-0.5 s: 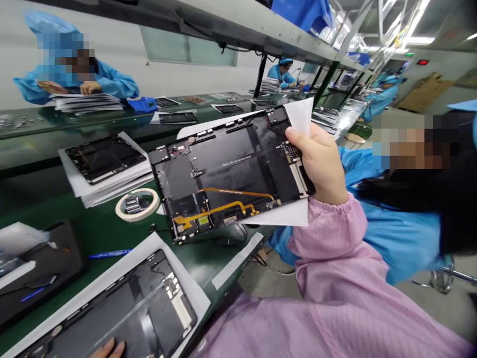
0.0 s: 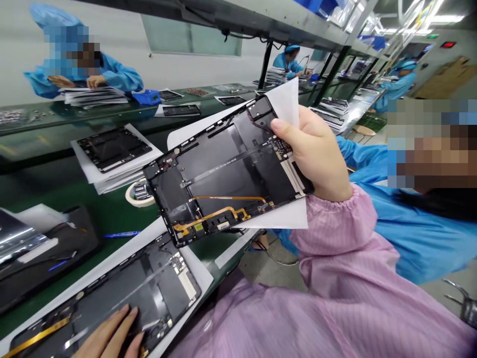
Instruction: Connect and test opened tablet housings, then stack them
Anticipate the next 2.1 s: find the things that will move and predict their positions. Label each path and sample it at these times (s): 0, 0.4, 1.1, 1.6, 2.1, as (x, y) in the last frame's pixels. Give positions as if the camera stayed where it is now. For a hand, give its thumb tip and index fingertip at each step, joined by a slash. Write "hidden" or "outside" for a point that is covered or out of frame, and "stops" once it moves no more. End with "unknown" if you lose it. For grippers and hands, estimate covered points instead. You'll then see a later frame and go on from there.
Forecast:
opened black tablet housing on white sheet: (227, 171) (221, 175) (204, 198) (200, 201) (203, 205)
right hand: (267, 117)/(261, 116) (256, 122)/(253, 117) (250, 133)/(240, 115) (240, 137)/(230, 127) (235, 142)/(228, 137)

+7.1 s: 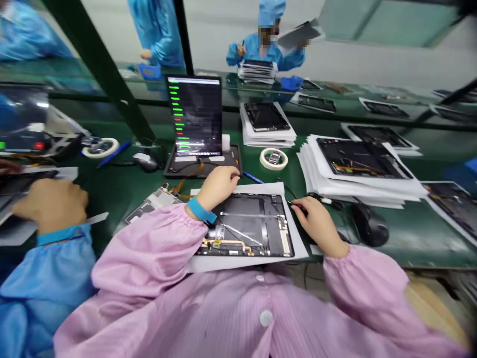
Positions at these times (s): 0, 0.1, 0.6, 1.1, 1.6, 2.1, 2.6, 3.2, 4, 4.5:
blue pen-shaped pry tool: (253, 178) (253, 178) (253, 178) (253, 178) (250, 177) (320, 206) (309, 212) (254, 180) (243, 183) (243, 183)
orange flex test cable: (216, 203) (216, 203) (217, 203) hidden hidden hidden hidden (214, 185) hidden hidden
left hand: (238, 178)/(241, 176) (241, 184)/(245, 183) (229, 194)/(225, 196) (220, 200)/(217, 202) (229, 203)/(230, 205) (231, 204)/(224, 205) (232, 206)/(225, 204) (229, 182)/(224, 185) (224, 196)/(217, 198) (233, 182)/(220, 184)
right hand: (294, 208)/(293, 207) (296, 209)/(295, 210) (301, 209)/(297, 209) (298, 208)/(296, 207) (257, 180)/(251, 173) (291, 198)/(291, 200) (283, 208)/(287, 212) (262, 177)/(259, 174) (254, 197)/(261, 192) (246, 194)/(249, 189)

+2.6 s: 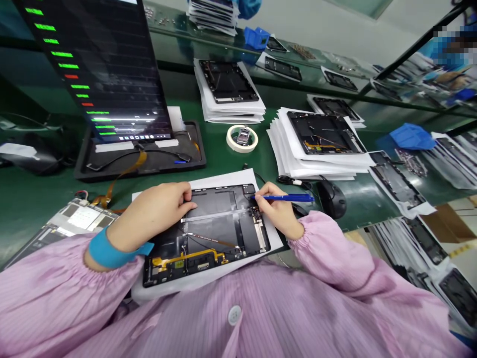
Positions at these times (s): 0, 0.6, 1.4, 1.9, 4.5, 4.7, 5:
opened black tablet housing on white sheet: (228, 81) (228, 81) (228, 81) (228, 81) hidden (237, 61) (232, 73)
blue pen-shaped pry tool: (283, 198) (221, 165) (206, 171) stops
orange flex test cable: hidden (164, 183) hidden hidden (107, 192) stops
left hand: (194, 204)/(184, 204) (183, 176)/(178, 180) (183, 193)/(172, 196) (189, 176)/(172, 179) (171, 169)/(179, 163) stops
right hand: (256, 196)/(260, 200) (230, 161)/(225, 157) (222, 187)/(230, 179) (211, 187)/(215, 178) unknown

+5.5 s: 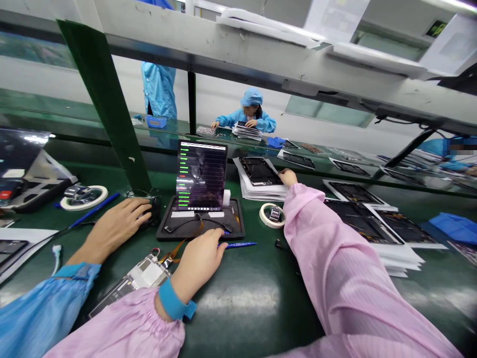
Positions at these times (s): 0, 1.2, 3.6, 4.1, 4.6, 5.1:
opened black tablet housing on white sheet: (363, 222) (363, 222) (362, 230) (371, 227) (354, 274) (248, 295)
orange flex test cable: (171, 255) (174, 255) hidden hidden (213, 284) (209, 234)
right hand: (277, 173)/(280, 175) (275, 171)/(277, 172) (327, 235)/(322, 228) (323, 267)/(322, 255) (390, 273)/(374, 263) (297, 283)/(287, 271)

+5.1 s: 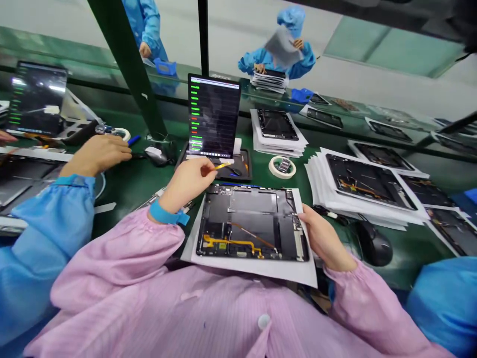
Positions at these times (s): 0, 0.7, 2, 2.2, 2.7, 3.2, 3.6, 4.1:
orange flex test cable: (221, 166) (227, 207) (231, 209) (230, 199) (224, 210) hidden hidden hidden
black USB test cable: (317, 212) (317, 212) (317, 212) (317, 212) (317, 212) (306, 216) (321, 243) (314, 247)
left hand: (215, 174)/(215, 176) (227, 207)/(227, 210) (229, 211)/(232, 214) (236, 196)/(235, 192) (234, 156)/(230, 140) (267, 200)/(259, 200) (274, 206)/(264, 208) (274, 205)/(263, 208)
right hand: (296, 216)/(289, 209) (232, 215)/(234, 215) (238, 211)/(237, 213) (237, 207)/(237, 210) (241, 206)/(241, 207) (306, 219)/(302, 216) (307, 240)/(302, 239) (302, 244)/(299, 241)

